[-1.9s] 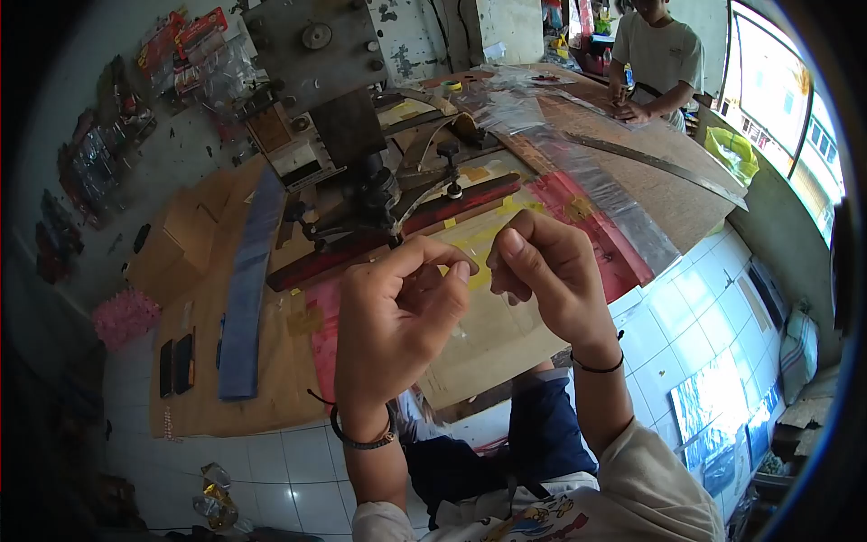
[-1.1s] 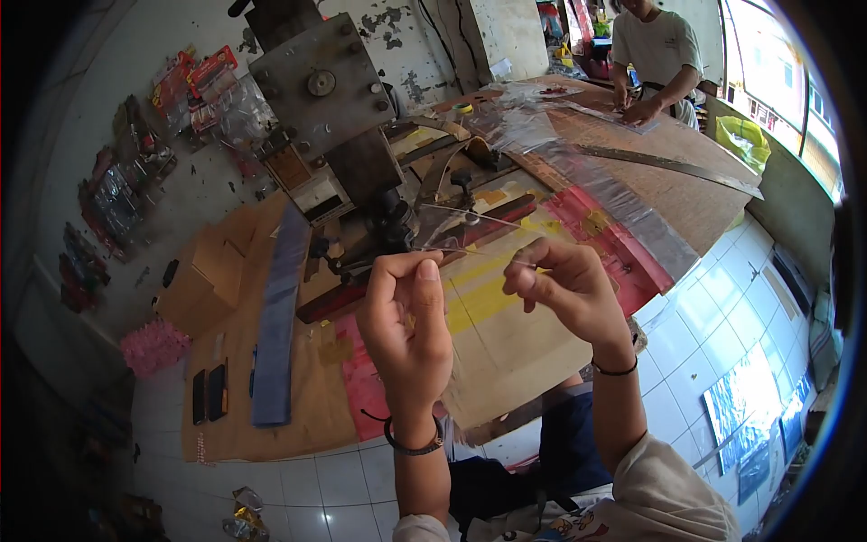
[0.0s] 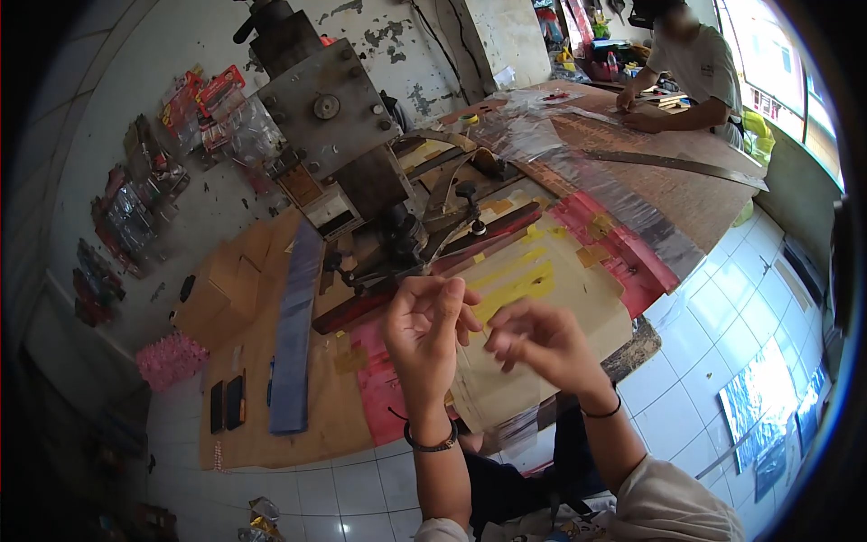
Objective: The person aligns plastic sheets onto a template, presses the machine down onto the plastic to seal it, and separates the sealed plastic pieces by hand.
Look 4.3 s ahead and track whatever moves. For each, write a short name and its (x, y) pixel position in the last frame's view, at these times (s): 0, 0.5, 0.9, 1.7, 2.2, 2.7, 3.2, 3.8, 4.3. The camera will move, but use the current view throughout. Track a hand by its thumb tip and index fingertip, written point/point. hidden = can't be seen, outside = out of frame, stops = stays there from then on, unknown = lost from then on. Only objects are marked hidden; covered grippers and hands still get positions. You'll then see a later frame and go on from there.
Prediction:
clear plastic sheet: (481, 346) (386, 516) hidden hidden hidden hidden hidden hidden hidden
clear plastic sheet: hidden hidden (564, 462) (556, 460) (563, 448) (592, 386) (557, 370) (496, 352) (491, 346)
left hand: (453, 278)/(451, 284) outside/(189, 518) outside outside (351, 513)/(373, 516) (497, 434)/(495, 427) (517, 473)/(518, 466) (475, 335)/(462, 310) (512, 359)/(500, 330)
right hand: (498, 337)/(487, 330) (524, 493)/(521, 491) (633, 399)/(636, 393) (594, 413)/(606, 399) (685, 350)/(682, 349) (689, 298)/(683, 287) (610, 289)/(602, 277) (504, 318)/(505, 296) (502, 319)/(488, 296)

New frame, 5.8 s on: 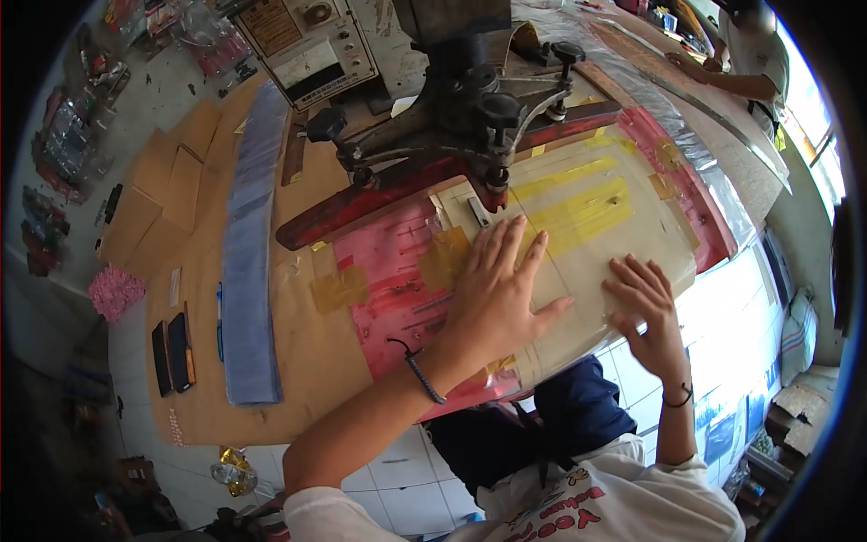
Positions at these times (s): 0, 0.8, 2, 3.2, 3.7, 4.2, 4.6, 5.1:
clear plastic sheet: (555, 278) (585, 275) (583, 267) (582, 274) (570, 279) stops
left hand: (566, 301)/(538, 232) (565, 302)/(542, 233) (566, 302)/(542, 234) (554, 279)/(531, 232) (563, 295)/(537, 250) (560, 287)/(529, 255) (562, 289)/(531, 255) (568, 292)/(536, 253)
right hand: (613, 313)/(612, 284) (655, 305)/(675, 284) (644, 263)/(647, 257) (591, 275)/(573, 243) (568, 252)/(549, 219) (560, 233)/(539, 201) (563, 232)/(545, 205) (566, 232)/(547, 206)

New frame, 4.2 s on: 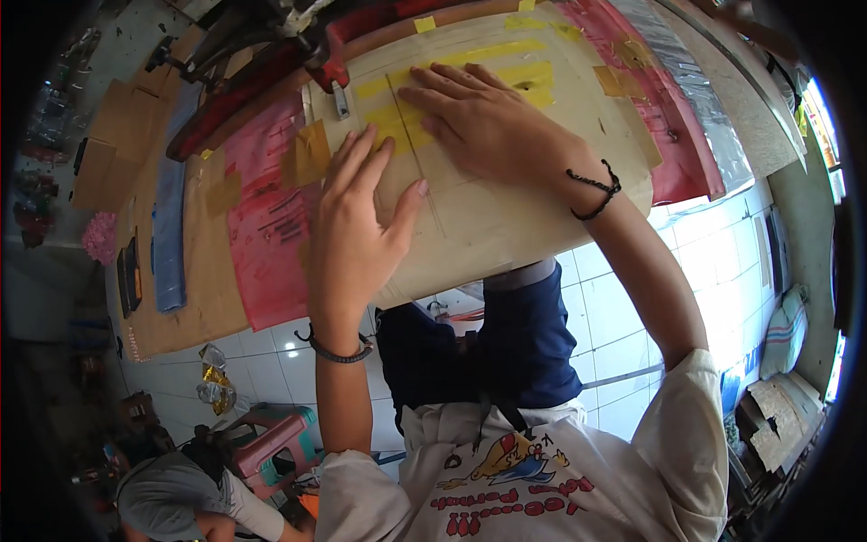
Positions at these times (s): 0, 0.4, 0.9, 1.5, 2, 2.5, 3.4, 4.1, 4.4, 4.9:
left hand: (419, 186)/(385, 146) (422, 188)/(386, 146) (430, 193)/(392, 144) (429, 195)/(387, 144) (424, 194)/(391, 144) (428, 196)/(397, 149) (401, 206)/(369, 161) (397, 210)/(378, 184) (397, 208)/(378, 185) (394, 209)/(374, 190)
right hand: (432, 120)/(411, 84) (434, 118)/(413, 87) (435, 117)/(414, 88) (432, 117)/(412, 89) (426, 123)/(411, 96) (423, 128)/(411, 100) (433, 136)/(427, 129) (438, 134)/(424, 127) stops

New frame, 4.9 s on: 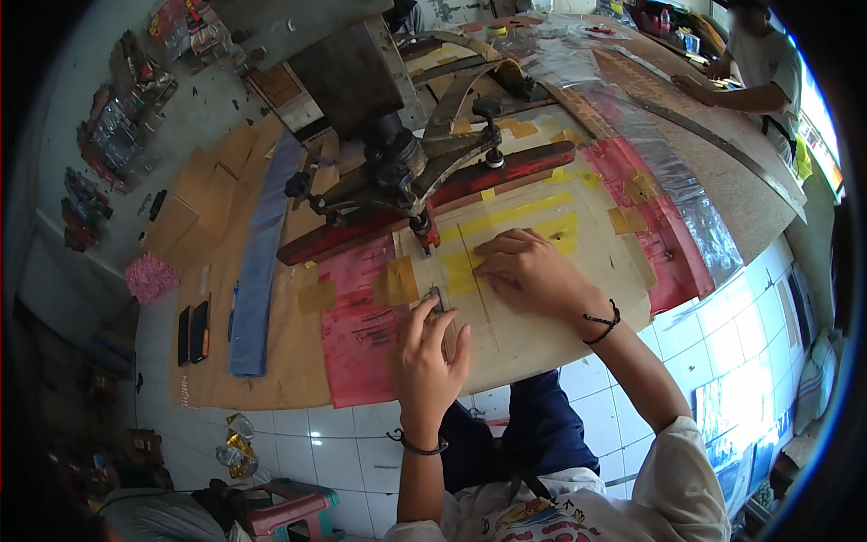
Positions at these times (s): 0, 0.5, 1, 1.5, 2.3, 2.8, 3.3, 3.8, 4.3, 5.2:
left hand: (465, 330)/(452, 316) (473, 343)/(466, 335) (476, 342)/(467, 341) (474, 340)/(468, 339) (471, 339)/(467, 339) (417, 341)/(426, 324) (434, 339)/(443, 323) (444, 337)/(447, 321) (464, 338)/(455, 321) (490, 353)/(473, 325)
right hand: (497, 282)/(484, 271) (506, 326)/(500, 310) (508, 323)/(501, 311) (509, 323)/(501, 311) (510, 323)/(499, 310) (509, 322)/(498, 309) (509, 323)/(498, 310) (508, 324)/(497, 311) (477, 288)/(464, 256) (507, 282)/(507, 256)

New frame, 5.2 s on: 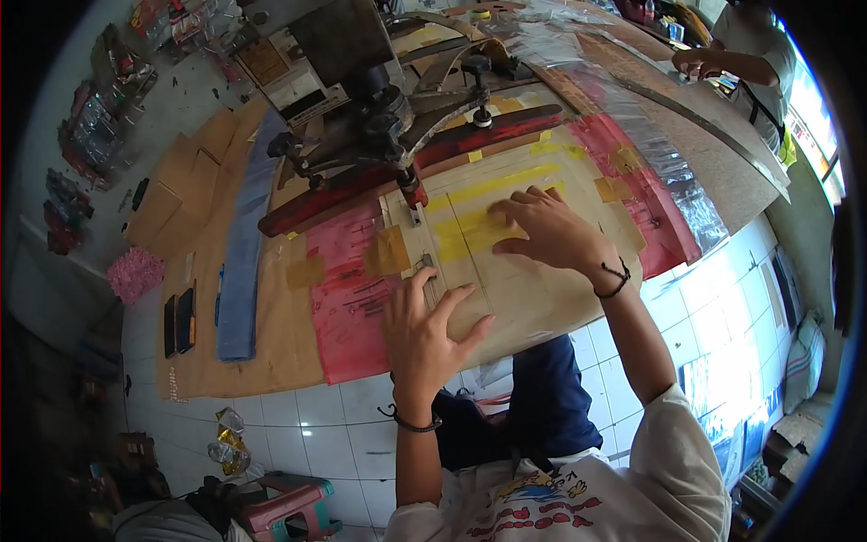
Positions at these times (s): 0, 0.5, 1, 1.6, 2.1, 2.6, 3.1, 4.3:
clear plastic sheet: (481, 274) (497, 274) (539, 249) (539, 272) (539, 276) (533, 268) (522, 268) (490, 286)
left hand: (486, 317)/(468, 289) (487, 278)/(479, 262) (512, 204)/(505, 204) (478, 218)/(489, 215) (466, 240)/(485, 236) (465, 235)/(486, 233) (455, 242)/(482, 240) (433, 259)/(447, 252)
right hand: (498, 247)/(498, 222) (507, 211)/(502, 209) (590, 144)/(573, 148) (597, 226)/(570, 193) (590, 226)/(571, 161) (588, 204)/(559, 164) (564, 199)/(531, 171) (508, 237)/(502, 243)

